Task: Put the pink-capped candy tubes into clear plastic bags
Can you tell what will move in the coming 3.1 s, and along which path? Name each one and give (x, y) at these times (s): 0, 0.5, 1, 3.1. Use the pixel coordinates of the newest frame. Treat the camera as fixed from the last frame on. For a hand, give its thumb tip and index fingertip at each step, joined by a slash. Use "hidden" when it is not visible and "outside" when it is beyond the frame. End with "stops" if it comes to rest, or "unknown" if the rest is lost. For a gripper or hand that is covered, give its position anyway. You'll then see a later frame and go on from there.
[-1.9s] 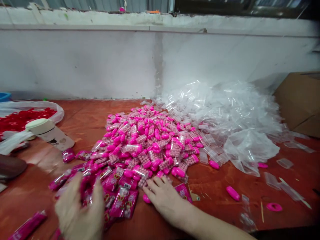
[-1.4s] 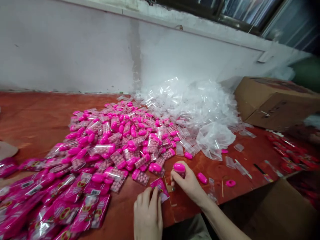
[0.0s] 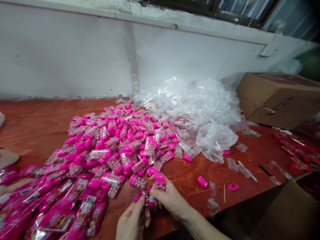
pink-capped candy tube: (160, 183) (163, 192) (159, 196) (154, 208)
pink printed plastic sleeve: (145, 198) (133, 192) (135, 194) (141, 189)
left hand: (148, 195)/(149, 206) (134, 192)/(130, 197) (136, 197)/(133, 196) (149, 193)/(157, 204)
right hand: (148, 190)/(150, 182) (165, 178)/(151, 186) (151, 205)/(154, 184) (152, 210)/(149, 186)

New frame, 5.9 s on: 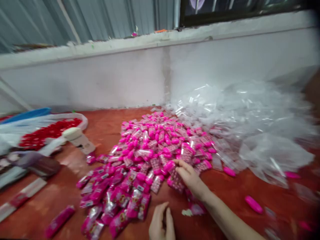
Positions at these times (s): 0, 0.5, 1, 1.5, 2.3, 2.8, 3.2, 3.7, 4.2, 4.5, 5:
pink-capped candy tube: (174, 173) (220, 194) (212, 194) (203, 192) (206, 197) (203, 207) (204, 205) (200, 208) (197, 208) (195, 206) (197, 210)
pink printed plastic sleeve: (196, 205) (195, 194) (194, 190) (192, 192) (190, 192) (190, 191) (191, 192) (187, 194) (184, 190) (185, 192) (184, 193)
right hand: (175, 168)/(169, 165) (213, 197)/(210, 186) (205, 197)/(204, 187) (197, 201)/(194, 188) (202, 188)/(198, 189) (200, 197)/(191, 191) (198, 207)/(194, 192) (204, 212)/(194, 197) (198, 221)/(193, 195) (197, 215)/(191, 194) (200, 209)/(190, 199)

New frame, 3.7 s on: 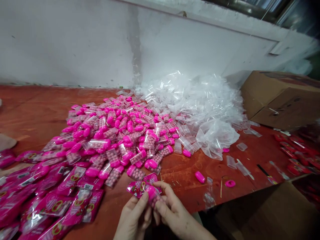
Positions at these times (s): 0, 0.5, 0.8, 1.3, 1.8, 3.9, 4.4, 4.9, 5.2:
pink-capped candy tube: (154, 197) (152, 196) (151, 195) (152, 199) (151, 205) hidden hidden hidden hidden
pink-capped candy tube: hidden hidden hidden hidden hidden hidden hidden (116, 178) (164, 161)
right hand: (157, 200)/(151, 186) (152, 209)/(151, 183) (151, 204)/(149, 183) (153, 198)/(148, 188) (152, 199)/(145, 184) unknown

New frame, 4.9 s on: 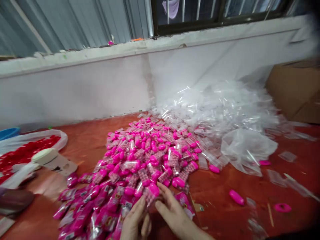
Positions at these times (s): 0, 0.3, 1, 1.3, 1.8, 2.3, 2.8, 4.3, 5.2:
pink-capped candy tube: (151, 194) (192, 178) (196, 199) (192, 197) (187, 201) (190, 200) (189, 205) (186, 213) (179, 212)
pink printed plastic sleeve: (185, 203) (185, 203) (178, 199) (177, 201) (174, 203) (171, 201) (171, 200) (170, 198) (170, 207)
left hand: (147, 200)/(151, 197) (172, 209)/(173, 207) (180, 218)/(184, 208) (182, 209)/(178, 204) (179, 201)/(178, 217) (172, 201)/(169, 213) (172, 200)/(172, 217) (180, 204)/(186, 218) (177, 209)/(184, 231)
right hand: (158, 203)/(154, 186) (187, 179)/(187, 181) (187, 201)/(194, 199) (183, 201)/(187, 197) (179, 201)/(178, 197) (186, 197)/(187, 199) (186, 204)/(183, 201) (187, 211)/(180, 199) (183, 214)/(175, 203)

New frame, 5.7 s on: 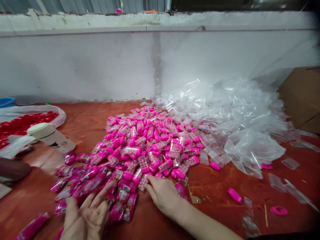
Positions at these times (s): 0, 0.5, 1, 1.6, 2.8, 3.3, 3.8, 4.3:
pink-capped candy tube: (145, 182) (167, 184) (199, 195) (199, 193) (191, 193) (189, 200) (187, 199) (184, 203)
pink printed plastic sleeve: (181, 191) (180, 194) (180, 197) (182, 195) (178, 197) (170, 195) (170, 194) (168, 193)
right hand: (146, 187)/(146, 182) (165, 189)/(161, 172) (193, 195)/(194, 184) (189, 195)/(189, 185) (181, 198)/(180, 187) (194, 190)/(179, 184) (184, 206)/(182, 188) (180, 214)/(180, 189)

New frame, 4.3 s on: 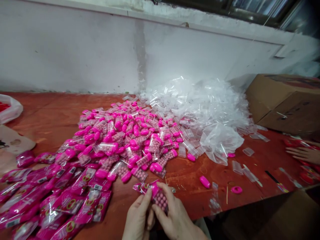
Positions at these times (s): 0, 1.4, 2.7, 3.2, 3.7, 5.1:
pink-capped candy tube: (158, 196) (151, 200) hidden hidden hidden hidden
pink-capped candy tube: hidden hidden (114, 179) (176, 186) (171, 186) (164, 198)
pink printed plastic sleeve: hidden hidden (158, 198) (156, 188) (152, 191) (149, 193)
left hand: (150, 189)/(151, 206) (145, 198)/(150, 209) (147, 211)/(153, 202) (153, 204)/(159, 192) (157, 197)/(155, 197) (149, 190)/(151, 216)
right hand: (155, 207)/(156, 183) (152, 194)/(145, 184) (119, 181)/(116, 177) (165, 188)/(169, 188) (161, 196)/(163, 188) (161, 197)/(157, 188)

